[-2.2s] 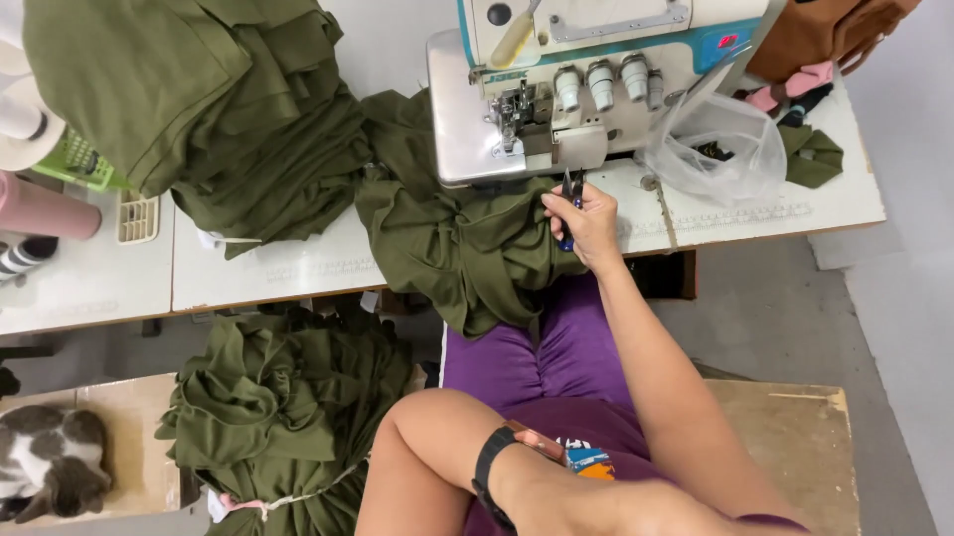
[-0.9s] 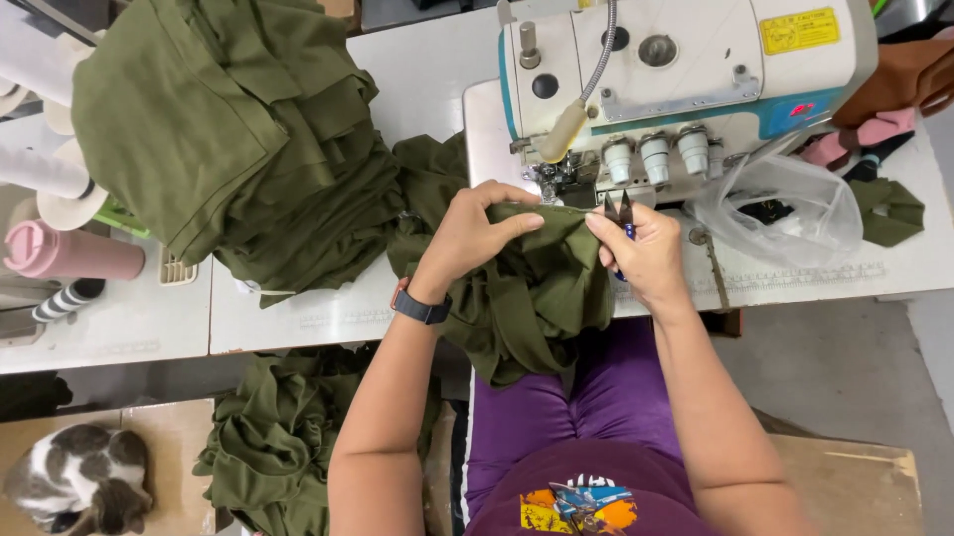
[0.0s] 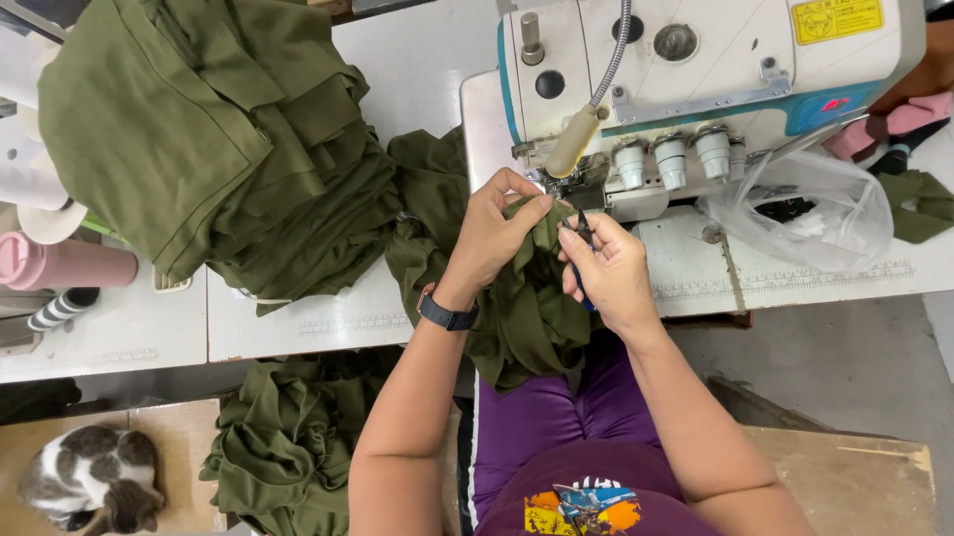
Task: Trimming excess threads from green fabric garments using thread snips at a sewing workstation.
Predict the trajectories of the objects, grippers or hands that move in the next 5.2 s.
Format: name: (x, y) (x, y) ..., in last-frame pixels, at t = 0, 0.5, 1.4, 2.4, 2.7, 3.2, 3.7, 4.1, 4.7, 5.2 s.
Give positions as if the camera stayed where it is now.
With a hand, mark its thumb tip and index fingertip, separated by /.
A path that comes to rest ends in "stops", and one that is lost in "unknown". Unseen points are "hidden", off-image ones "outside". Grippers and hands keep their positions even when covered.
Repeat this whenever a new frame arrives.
left hand: (545, 195)/(536, 192) (541, 193)/(533, 192) (552, 198)/(552, 189) (563, 214)/(561, 192) stops
right hand: (567, 232)/(561, 227) (566, 230)/(563, 225) (569, 226)/(567, 227) (572, 225)/(570, 225) (584, 217)/(571, 223) stops

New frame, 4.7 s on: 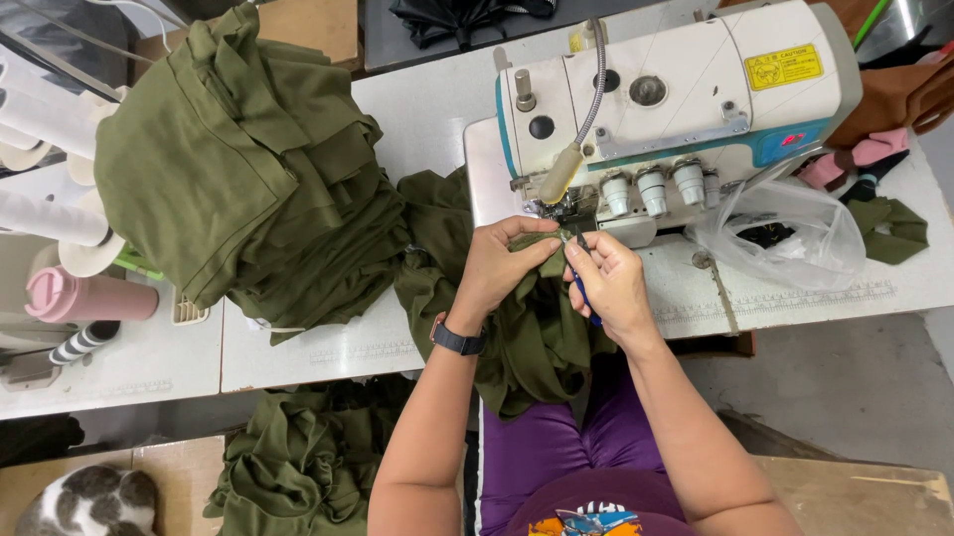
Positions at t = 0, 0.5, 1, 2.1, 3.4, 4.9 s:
blue-handled thread snips: (583, 272) (584, 273) (583, 272) (577, 268) (605, 326) (610, 307)
olive green garment: (514, 313) (516, 313) (516, 313) (515, 314) (527, 357) (537, 377)
left hand: (561, 240)/(555, 218) (561, 239)/(555, 218) (560, 241)/(556, 219) (562, 242)/(558, 224) (560, 287)/(561, 280) (575, 308)/(569, 311)
right hand: (569, 244)/(563, 250) (573, 245)/(567, 249) (572, 247)/(564, 250) (567, 236)/(563, 249) (594, 296)/(590, 309) (588, 288)/(582, 299)

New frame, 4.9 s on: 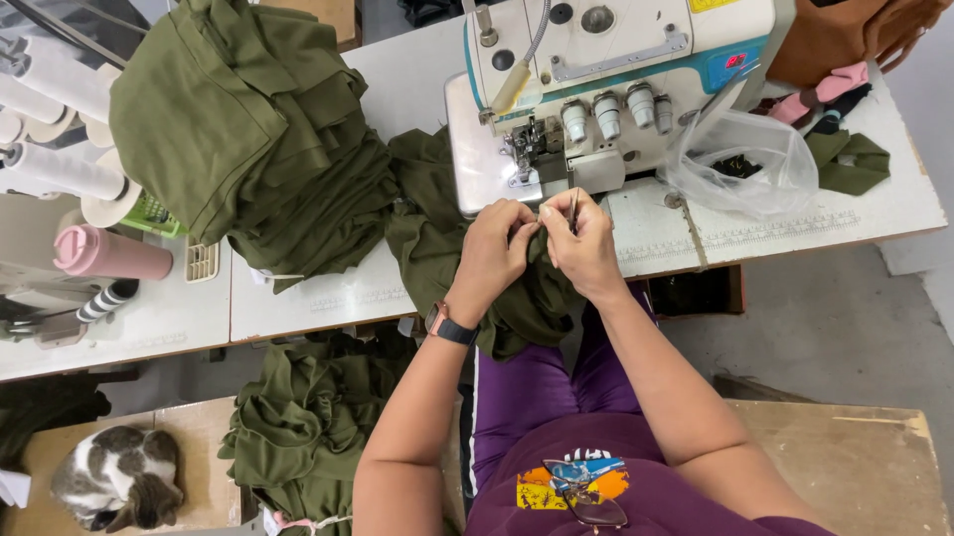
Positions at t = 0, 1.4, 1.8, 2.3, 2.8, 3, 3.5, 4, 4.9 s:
blue-handled thread snips: (572, 223) (541, 238) (567, 242) (546, 234) (559, 248) (584, 244) (587, 238) (608, 229) (625, 209)
olive green garment: (507, 290) (496, 283) (493, 271) (488, 275) (496, 280) (499, 287) (453, 265) (457, 260) (490, 279)
left hand: (540, 224)/(534, 227) (523, 182)/(519, 185) (464, 167)/(477, 173) (455, 218)/(469, 212) (493, 238)/(502, 233) (509, 243)/(514, 233) (536, 257)/(533, 255) (539, 256)/(535, 255) (534, 245)/(531, 242)
right hand: (552, 207)/(547, 218) (521, 235)/(526, 235) (542, 229)/(549, 227) (523, 223)/(515, 213) (530, 243)/(529, 247) (550, 227)/(547, 234) (559, 219)/(561, 236) (587, 206)/(586, 222) (601, 184)/(600, 200)

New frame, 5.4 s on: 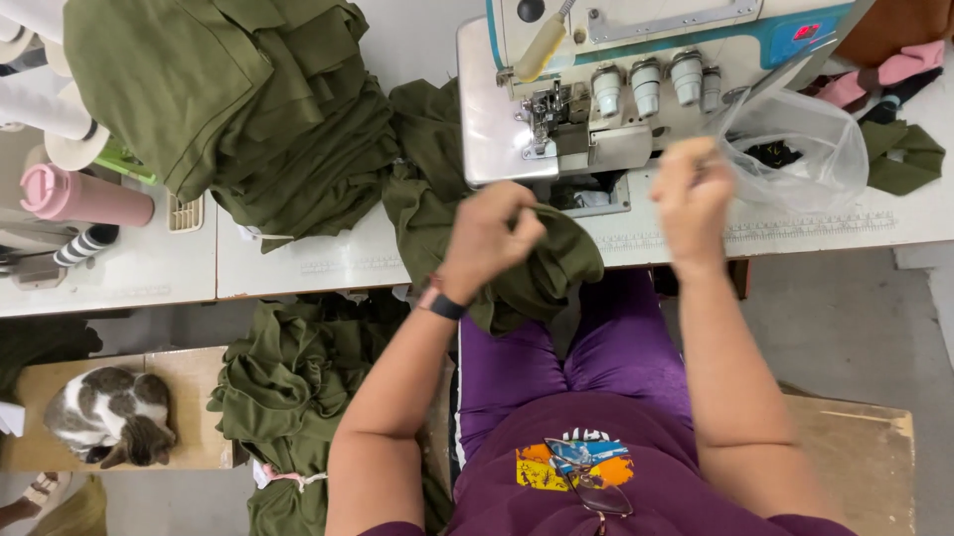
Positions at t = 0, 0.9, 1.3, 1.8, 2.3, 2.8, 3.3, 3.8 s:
blue-handled thread snips: (698, 179) (601, 212) (611, 184) (613, 177) (615, 170) (579, 196) (570, 194) (570, 195)
olive green garment: (499, 261) (498, 250) (503, 248) (503, 236) (504, 234) (497, 230) stops
left hand: (538, 217)/(534, 213) (526, 186)/(523, 185) (549, 180)/(551, 167) (527, 153)/(533, 155) (536, 176)/(531, 162) (531, 149)/(539, 152) stops
right hand: (674, 149)/(666, 172) (570, 192)/(567, 202) (572, 173)/(570, 171) (614, 153)/(594, 156) (584, 154)/(587, 156) (577, 175)/(556, 178) (547, 175)/(541, 175) (547, 175)/(542, 175)

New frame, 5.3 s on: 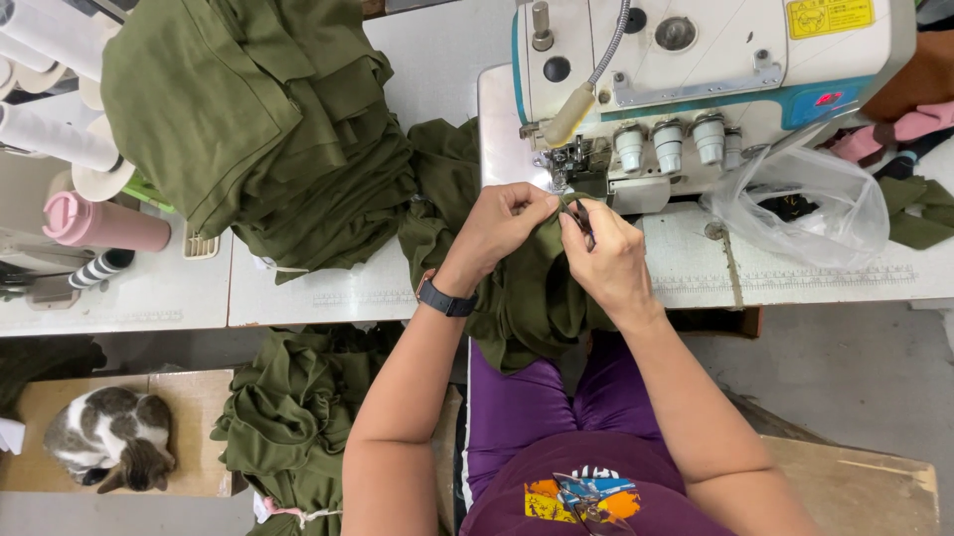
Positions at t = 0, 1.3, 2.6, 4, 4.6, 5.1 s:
left hand: (555, 199)/(559, 206) (553, 190)/(553, 188) (555, 197)/(560, 179) stops

